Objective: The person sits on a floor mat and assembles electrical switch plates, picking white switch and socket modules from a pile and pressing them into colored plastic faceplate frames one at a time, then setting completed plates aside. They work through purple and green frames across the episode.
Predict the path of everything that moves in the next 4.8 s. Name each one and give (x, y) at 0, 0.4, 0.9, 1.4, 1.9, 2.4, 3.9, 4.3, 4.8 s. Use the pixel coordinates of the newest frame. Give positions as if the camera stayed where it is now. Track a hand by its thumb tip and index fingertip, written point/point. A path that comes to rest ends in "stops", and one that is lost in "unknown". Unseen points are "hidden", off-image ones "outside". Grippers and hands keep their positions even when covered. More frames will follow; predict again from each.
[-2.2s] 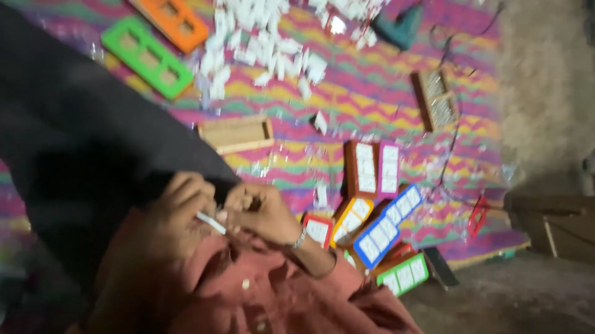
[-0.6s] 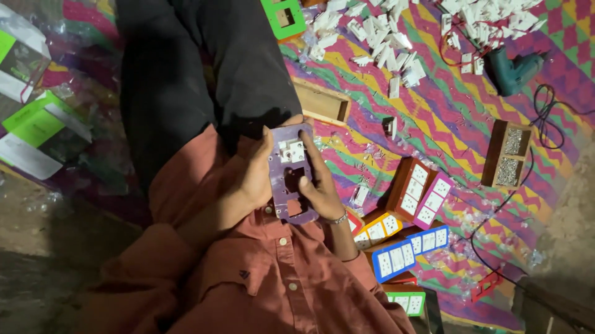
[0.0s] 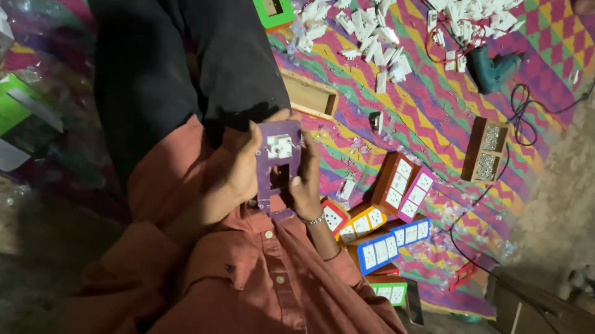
purple three-slot faceplate: (280, 170) (279, 173) (279, 175) (262, 174) (259, 171) (257, 169) (255, 141) (231, 129) (234, 141)
white socket module: (279, 147) (279, 150) (279, 152) (262, 150) (260, 148) (259, 147) (268, 118) (224, 111) (228, 119)
left hand: (250, 124)/(287, 114) (251, 125)/(285, 120) (253, 130)/(284, 120) (232, 119)/(255, 113) (233, 117)/(253, 112) (232, 117)/(257, 114) (270, 100)/(280, 91) (219, 75)/(233, 78) (217, 89)/(233, 91)
right hand: (295, 179)/(307, 137) (291, 180)/(291, 140) (292, 188)/(298, 146) (273, 186)/(281, 147) (278, 183)/(278, 145) (273, 174)/(276, 148) (276, 122)/(270, 123) (314, 138)/(312, 138) (306, 144)/(307, 139)

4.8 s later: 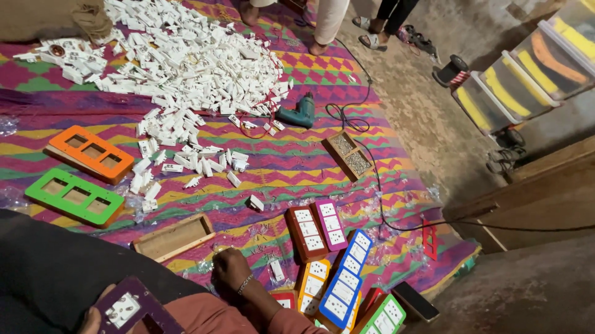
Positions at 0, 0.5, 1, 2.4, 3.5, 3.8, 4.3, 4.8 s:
purple three-slot faceplate: (142, 323) (163, 312) (180, 302) (187, 298) (185, 302) (182, 303) stops
white socket module: (123, 310) (144, 286) (162, 277) (177, 270) (177, 273) (173, 274) stops
left hand: (90, 297)/(113, 283) (115, 278)/(135, 263) (141, 268)/(152, 259) (162, 276)/(164, 265) (164, 280)/(169, 266) stops
right hand: (218, 264)/(215, 259) (209, 248)/(204, 249) (174, 266)/(172, 264) (193, 266)/(186, 263) (202, 268)/(198, 266) (192, 268)/(186, 269) (195, 263)/(192, 266) (193, 261)/(183, 272)

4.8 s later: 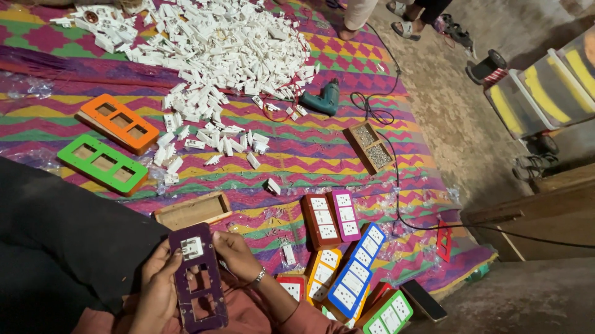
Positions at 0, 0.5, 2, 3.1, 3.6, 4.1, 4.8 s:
purple three-slot faceplate: (198, 277) (198, 278) (208, 273) (197, 278) (93, 287) (202, 270) (207, 281)
white socket module: (192, 248) (192, 249) (200, 246) (189, 247) (54, 278) (186, 250) (182, 270)
left hand: (180, 252)/(185, 238) (180, 253)/(184, 237) (191, 251)/(196, 238) (175, 256)/(172, 234) (58, 294)/(56, 273) (191, 275)/(187, 259) (194, 281)/(172, 257)
right hand: (212, 236)/(202, 245) (212, 245)/(207, 242) (259, 223)/(257, 221) (215, 234)/(216, 244) (260, 238)/(262, 238) (192, 276)/(192, 231) (237, 242)/(198, 254)

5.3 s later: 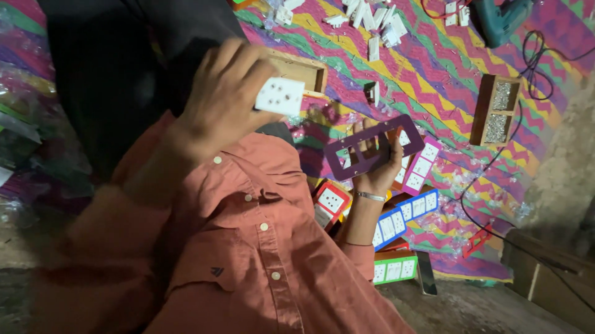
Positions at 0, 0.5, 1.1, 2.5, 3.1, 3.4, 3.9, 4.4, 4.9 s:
purple three-slot faceplate: (374, 147) (406, 170) (378, 147) (283, 29) (292, 45) (299, 62) (294, 71) (324, 72) (311, 75)
white socket module: (280, 96) hidden hidden (312, 146) stops
left hand: (278, 119)/(269, 77) (345, 150)/(350, 138) (372, 128)/(364, 128) (261, 17)/outside (271, 42)/(278, 18) (275, 39)/(293, 17) (267, 36)/(297, 22) (271, 27)/(276, 4) (265, 30)/(284, 13)
right hand: (399, 139)/(382, 125) (435, 171)/(420, 155) (397, 138)/(385, 138) (321, 132)/(324, 127) (333, 109)/(323, 102) (338, 96)/(343, 87) (340, 99)/(342, 93) (372, 79)/(361, 88) (325, 65)/(338, 53)

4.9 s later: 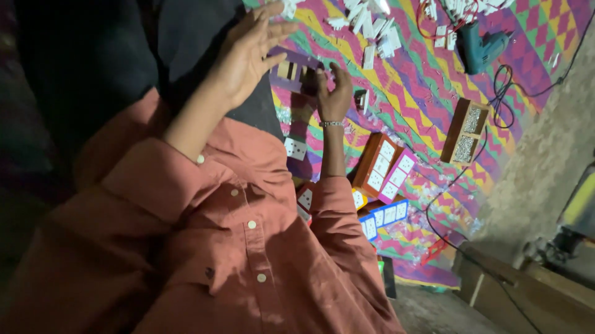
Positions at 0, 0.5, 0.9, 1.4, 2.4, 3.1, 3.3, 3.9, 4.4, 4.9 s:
purple three-slot faceplate: (299, 74) (298, 76) (331, 52) (303, 53) (245, 71) (246, 72) (246, 72) (245, 70) (225, 68) (211, 71)
shallow wooden switch box: (297, 77) (300, 78) (345, 31) (311, 26) (153, 36) (178, 44) (185, 44) (190, 45) (239, 54) (238, 61)
left hand: (260, 21)/(281, 6) (261, 22)/(283, 12) (272, 24)/outside (271, 32)/outside (187, 48)/(190, 11) (190, 45)/(193, 11) (190, 45)/(193, 11) (185, 43)/(184, 7) (166, 42)/(166, 6) (157, 37)/outside
right hand: (314, 66)/(329, 56) (295, 100)/(312, 57) (351, 74)/(383, 52) (322, 79)/(365, 50) (266, 103)/(307, 46) (267, 107)/(303, 52) (268, 108)/(302, 53) (275, 124)/(317, 45) (266, 130)/(308, 51) (251, 134)/(286, 59)

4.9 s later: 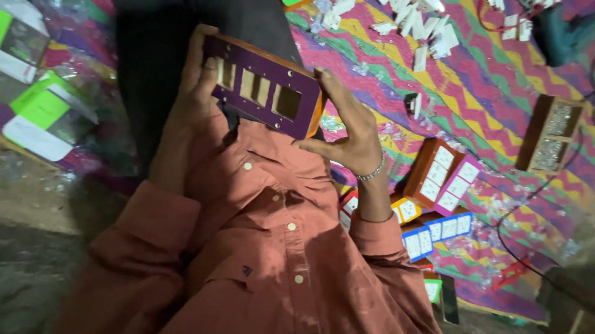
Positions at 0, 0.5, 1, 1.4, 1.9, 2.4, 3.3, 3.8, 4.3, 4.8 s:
purple three-slot faceplate: (258, 88) (254, 89) (291, 95) (229, 65) outside outside outside outside outside outside
shallow wooden switch box: (264, 82) (262, 83) (292, 86) (229, 60) outside outside (2, 126) outside outside outside
left hand: (214, 62)/(212, 30) (214, 63)/(215, 32) (237, 87)/(236, 38) (166, 78)/(171, 39) outside outside (16, 139)/(15, 126) (33, 35)/(36, 22) outside outside
right hand: (293, 144)/(324, 72) (288, 151)/(320, 74) (345, 89)/(352, 66) (342, 68)/(322, 46) (313, 79)/(306, 68) (315, 73)/(309, 66) outside outside outside outside

